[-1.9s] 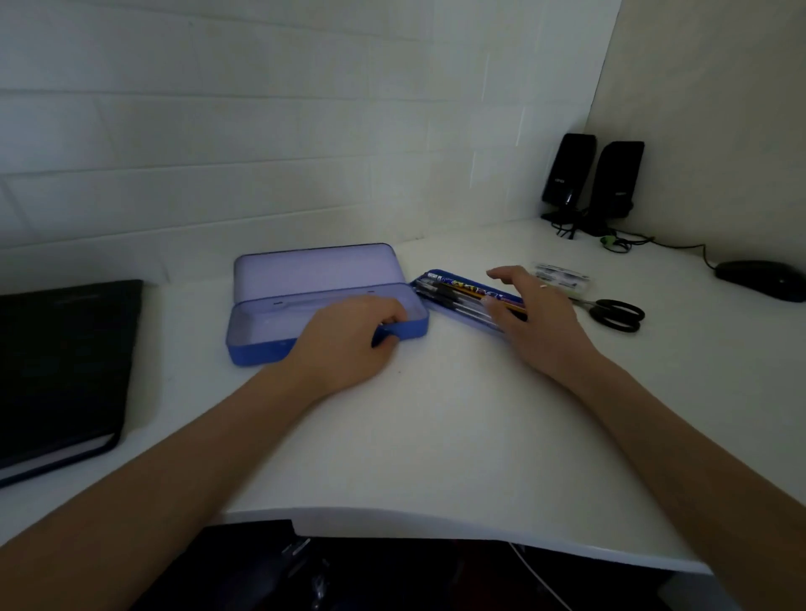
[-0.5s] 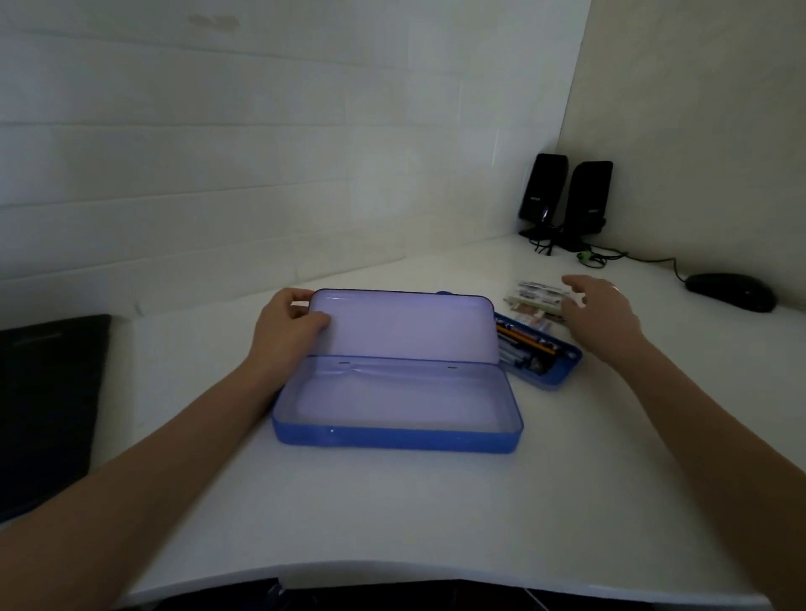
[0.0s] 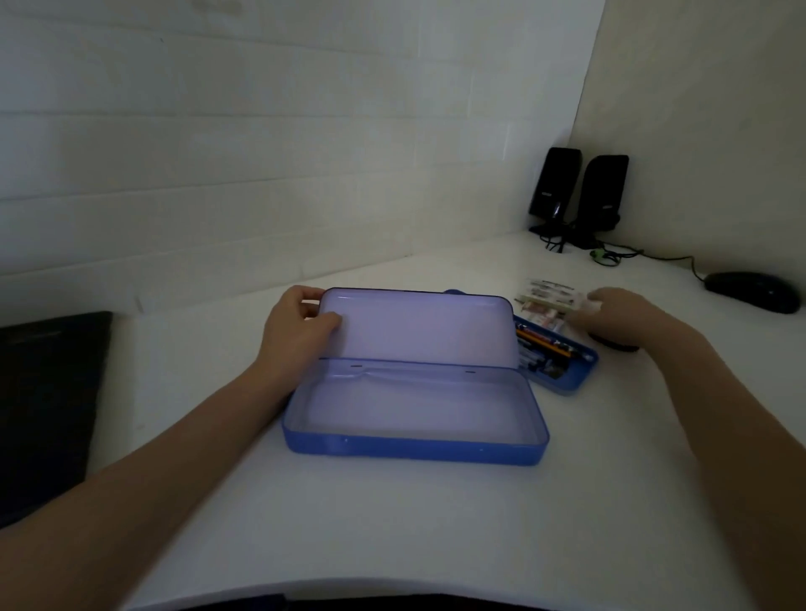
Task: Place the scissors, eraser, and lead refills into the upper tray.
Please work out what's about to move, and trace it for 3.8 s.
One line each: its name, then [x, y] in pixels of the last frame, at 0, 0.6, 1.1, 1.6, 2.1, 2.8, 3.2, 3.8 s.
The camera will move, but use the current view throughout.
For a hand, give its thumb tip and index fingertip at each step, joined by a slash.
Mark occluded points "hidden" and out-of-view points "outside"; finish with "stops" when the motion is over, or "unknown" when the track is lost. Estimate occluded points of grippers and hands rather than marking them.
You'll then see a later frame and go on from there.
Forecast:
black-handled scissors: [607, 338] [558, 302] [408, 398] [397, 425] [402, 419] stops
right hand: [561, 315]/[581, 314] [547, 299]/[552, 297] [405, 397]/[404, 394] [378, 425]/[371, 416] [530, 303]/[532, 301] [519, 323]/[534, 295] [520, 325]/[549, 326] [558, 342]/[515, 317]

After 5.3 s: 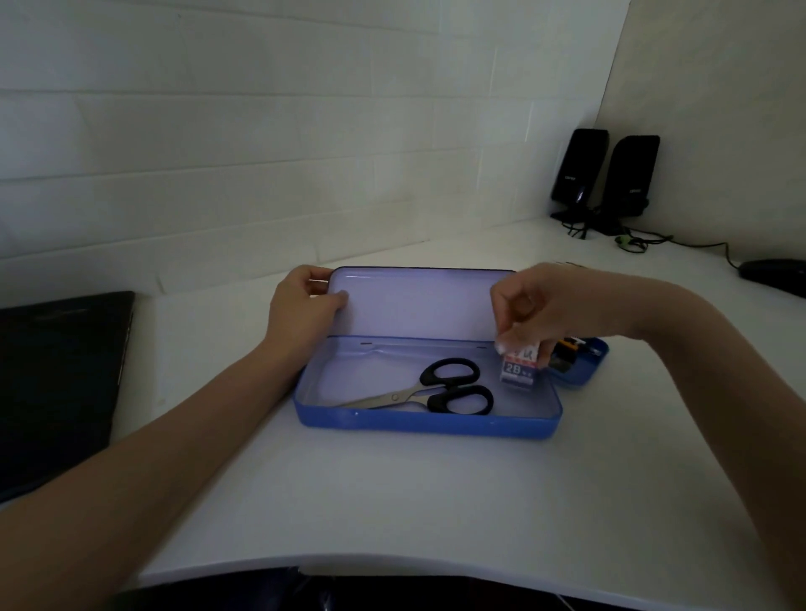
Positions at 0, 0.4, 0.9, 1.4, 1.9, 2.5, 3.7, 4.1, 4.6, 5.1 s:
white 2B eraser: [519, 363] [532, 396] [529, 396] [524, 409] stops
small clear box with red contents: hidden hidden hidden hidden [540, 274] [494, 348] [495, 372] [507, 374] stops
right hand: [495, 351]/[513, 341] [495, 398]/[507, 395] [488, 407]/[509, 400] [506, 297]/[498, 265] [516, 277]/[517, 270] [467, 339]/[476, 330] [483, 377]/[515, 356] [487, 406]/[509, 359] [557, 272]/[566, 252] [549, 296]/[561, 289]

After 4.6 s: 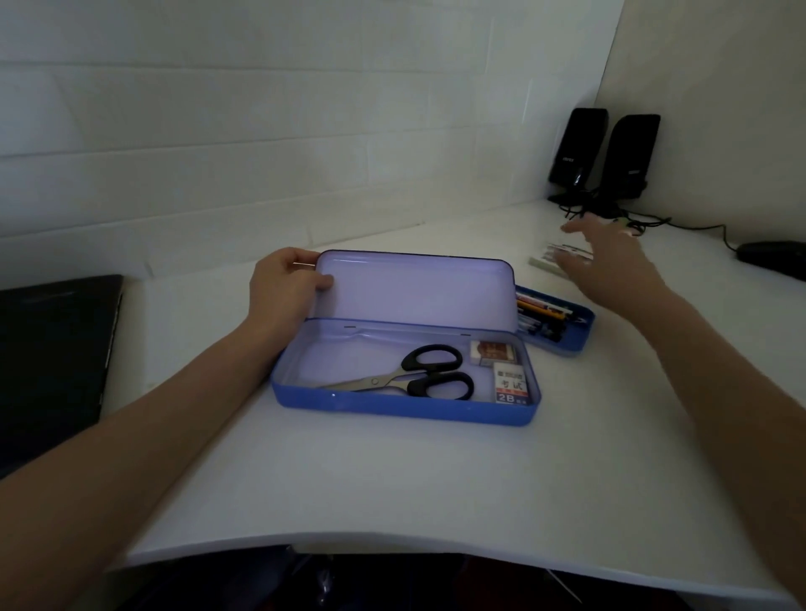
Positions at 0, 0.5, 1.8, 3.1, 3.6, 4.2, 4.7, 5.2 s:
blue hinged pencil case: [409, 335] [417, 339] [431, 342] [440, 348] [441, 351] [443, 351] [439, 349] [391, 331]
black-handled scissors: [402, 377] [402, 377] [451, 390] [453, 399] stops
white sticky notes packet: [558, 259] [560, 263] [559, 266] [383, 357] [365, 372] [366, 375] [325, 360] [325, 360]
blue tray of pens and pencils: [549, 319] [549, 319] [549, 319] [549, 319] [549, 319] [549, 319] [549, 319] [511, 299]
left hand: [330, 279]/[329, 260] [331, 274]/[329, 261] [451, 404]/[488, 373] [340, 261]/[336, 268] [341, 284]/[349, 268] [337, 282]/[351, 266] [339, 270]/[353, 264] [295, 260]/[311, 247]
right hand: [553, 254]/[562, 233] [545, 278]/[556, 272] [533, 274]/[570, 258] [366, 383]/[376, 315] [346, 387]/[343, 316] [402, 380]/[370, 345] [527, 257]/[504, 240] [490, 325]/[484, 273]

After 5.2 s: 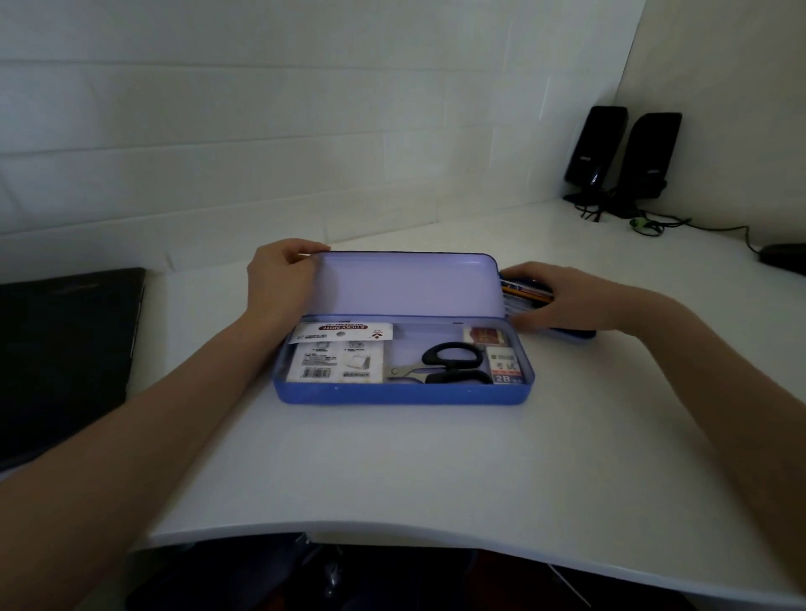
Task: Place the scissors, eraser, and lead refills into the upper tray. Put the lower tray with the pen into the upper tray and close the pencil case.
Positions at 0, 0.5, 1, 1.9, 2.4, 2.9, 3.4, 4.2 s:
blue hinged pencil case: [404, 328] [405, 329] [408, 337] [407, 331] [409, 328] [452, 312] [449, 327] [449, 327]
blue tray of pens and pencils: [529, 297] [541, 253] [422, 313] [400, 347] [406, 345] [452, 326] [449, 341] [449, 341]
clear pen with black grip: hidden hidden [406, 311] [381, 342] [385, 341] [432, 321] [429, 331] [429, 331]
left hand: [311, 256]/[327, 243] [313, 257]/[326, 247] [316, 261]/[331, 248] [319, 257]/[331, 251] [322, 256]/[331, 251] [372, 270]/[375, 288] [385, 274]/[383, 300] [378, 313]/[384, 304]
right hand: [504, 324]/[498, 272] [528, 268]/[558, 214] [448, 345]/[417, 259] [407, 385]/[385, 308] [381, 386]/[380, 306] [425, 365]/[426, 301] [445, 317]/[432, 308] [444, 319]/[430, 306]

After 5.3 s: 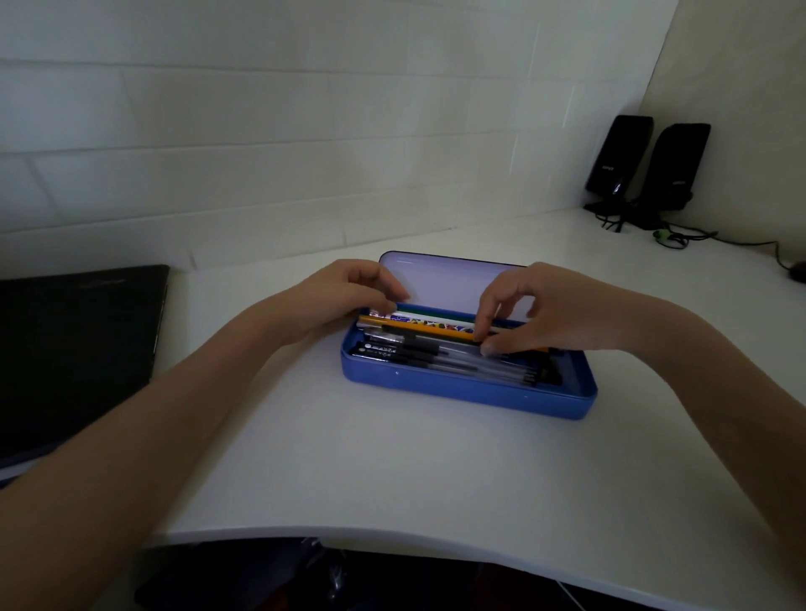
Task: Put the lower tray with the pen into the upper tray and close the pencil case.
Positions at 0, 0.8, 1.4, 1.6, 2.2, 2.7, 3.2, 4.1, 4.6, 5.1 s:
left hand: [396, 310]/[403, 302] [391, 279]/[395, 283] [411, 318]/[416, 298] [411, 334]/[419, 302] [409, 327]/[418, 303] [407, 328]/[420, 302] [407, 325]/[419, 301] [402, 321]/[419, 299] [402, 320]/[420, 301] [399, 307]/[415, 299]
right hand: [473, 349]/[472, 341] [478, 326]/[495, 324] [465, 346]/[477, 341] [466, 346]/[481, 341] [462, 351]/[472, 359] [455, 356]/[455, 356] [451, 355]/[444, 349] [443, 362]/[436, 353] [426, 348]/[440, 336] [461, 319]/[477, 314]

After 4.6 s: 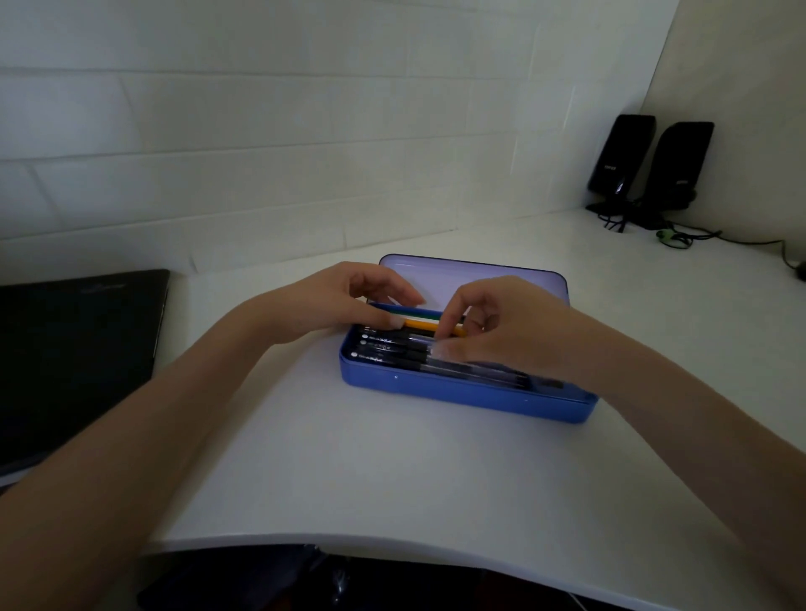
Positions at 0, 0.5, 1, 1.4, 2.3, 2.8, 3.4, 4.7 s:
blue hinged pencil case: [470, 338] [470, 338] [470, 338] [470, 338] [470, 328] [466, 322] [467, 322] [457, 357]
left hand: [401, 323]/[419, 304] [399, 310]/[415, 302] [395, 317]/[412, 302] [383, 307]/[406, 303] [349, 229]/[370, 252] [389, 342]/[401, 262] [384, 339]/[403, 264] [462, 393]/[466, 313]
right hand: [425, 352]/[440, 339] [461, 322]/[477, 317] [457, 323]/[473, 319] [475, 301]/[475, 315] [560, 254]/[538, 250] [561, 242]/[539, 239] [558, 244]/[539, 241] [473, 345]/[490, 341]

